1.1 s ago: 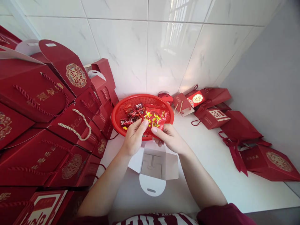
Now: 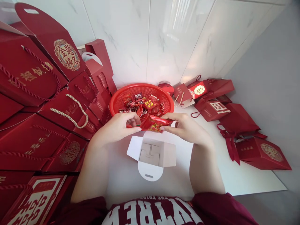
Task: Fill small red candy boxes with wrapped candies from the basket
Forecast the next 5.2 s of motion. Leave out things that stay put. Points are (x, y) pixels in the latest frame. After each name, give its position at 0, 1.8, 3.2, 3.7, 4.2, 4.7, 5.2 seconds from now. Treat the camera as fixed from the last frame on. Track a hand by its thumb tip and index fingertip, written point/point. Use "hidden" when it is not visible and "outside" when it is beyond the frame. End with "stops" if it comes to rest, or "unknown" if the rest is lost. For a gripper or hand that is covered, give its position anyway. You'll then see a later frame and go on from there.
red candy box with white interior and handle flaps: (151, 154) (144, 150) stops
large red snack packet with yellow lettering: (152, 123) hidden (144, 151) stops
red candy with white circle pattern: hidden hidden hidden (143, 120) (139, 115) (141, 110) (146, 114)
left hand: (142, 128)/(140, 125) (137, 134)/(137, 135) (134, 134)/(135, 133) stops

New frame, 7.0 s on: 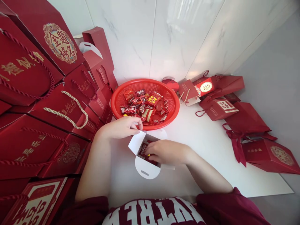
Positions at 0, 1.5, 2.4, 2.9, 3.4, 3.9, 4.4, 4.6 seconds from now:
small red wrapped candy: hidden (159, 129) (161, 131) (163, 139) (162, 137) (165, 136) (166, 139) (167, 140)
left hand: (140, 134)/(140, 132) (147, 119)/(145, 128) (162, 135)/(158, 138) (165, 143)/(163, 137) (162, 141)/(163, 136) (163, 139)/(164, 134) (163, 144)/(163, 136) (165, 148)/(164, 136)

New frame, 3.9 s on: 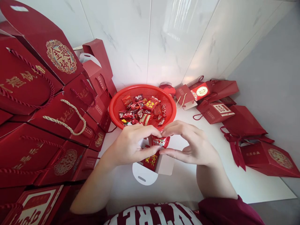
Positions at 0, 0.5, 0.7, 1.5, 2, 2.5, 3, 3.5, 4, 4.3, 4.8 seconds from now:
red candy box with white interior and handle flaps: (150, 162) (150, 162) (150, 162) (150, 162) (150, 162) (150, 162) (150, 162) (150, 162) (150, 162) (150, 162) (151, 169)
small red wrapped candy: (160, 142) (161, 144) (162, 146) (157, 143) (156, 136) (160, 144) (158, 139) (158, 144) (153, 147) (151, 151) (149, 157)
left hand: (158, 144)/(160, 139) (158, 150)/(159, 142) (160, 154)/(159, 141) (162, 146)/(152, 156) (162, 142)/(157, 151) (163, 154)/(153, 157) (157, 143)/(151, 151) (158, 148)/(146, 154) (150, 135)/(148, 138) (144, 130)/(143, 133) (130, 138)/(135, 140)
right hand: (161, 153)/(163, 138) (164, 154)/(165, 145) (164, 152)/(166, 148) (156, 155)/(164, 158) (158, 147)/(155, 158) (158, 141)/(167, 149) (162, 137)/(165, 149) (160, 143)/(164, 155) (157, 146)/(155, 150) (151, 143)/(148, 145) (167, 146)/(160, 150)

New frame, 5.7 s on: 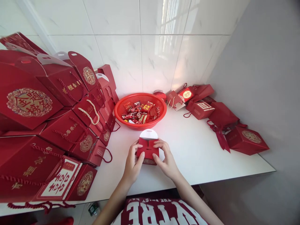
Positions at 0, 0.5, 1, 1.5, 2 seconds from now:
red candy box with white interior and handle flaps: (148, 150) (146, 152) (146, 149) (156, 96) (106, 62)
left hand: (142, 152)/(143, 144) (140, 153)/(141, 142) (146, 155)/(143, 139) (166, 152)/(165, 153) (176, 165)/(171, 163)
right hand: (155, 153)/(154, 145) (151, 154)/(145, 149) (151, 164)/(155, 143) (158, 105)/(164, 87) (106, 67)/(114, 57)

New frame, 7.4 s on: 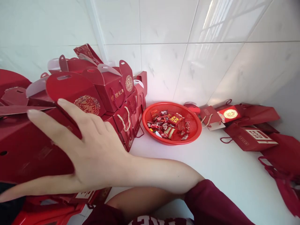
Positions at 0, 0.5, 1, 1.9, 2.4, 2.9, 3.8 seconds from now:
red candy with round white label: hidden hidden hidden (163, 130) (177, 125) (179, 126) (179, 122)
right hand: (26, 181)/(33, 114) (178, 129)/(176, 134) (169, 136)/(161, 135) (165, 132)/(161, 133) (177, 123)/(173, 120) (189, 121)/(181, 118) (185, 119)/(183, 131)

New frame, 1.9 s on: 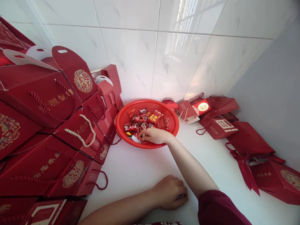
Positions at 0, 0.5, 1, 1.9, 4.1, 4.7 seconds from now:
red candy with round white label: (140, 137) (154, 129) (153, 136) (153, 129) hidden hidden
red candy box with gold emblem and cord handle: (277, 181) (277, 181) (277, 181) (277, 181) outside (161, 173)
left hand: (187, 204)/(184, 199) (186, 191)/(185, 192) (153, 135)/(151, 139) (138, 129)/(142, 122) (165, 145)/(163, 150) (164, 182)/(155, 147)
right hand: (143, 139)/(138, 140) (154, 127)/(149, 124) (161, 129)/(154, 126) (159, 125)/(159, 138) outside (184, 187)/(180, 163)

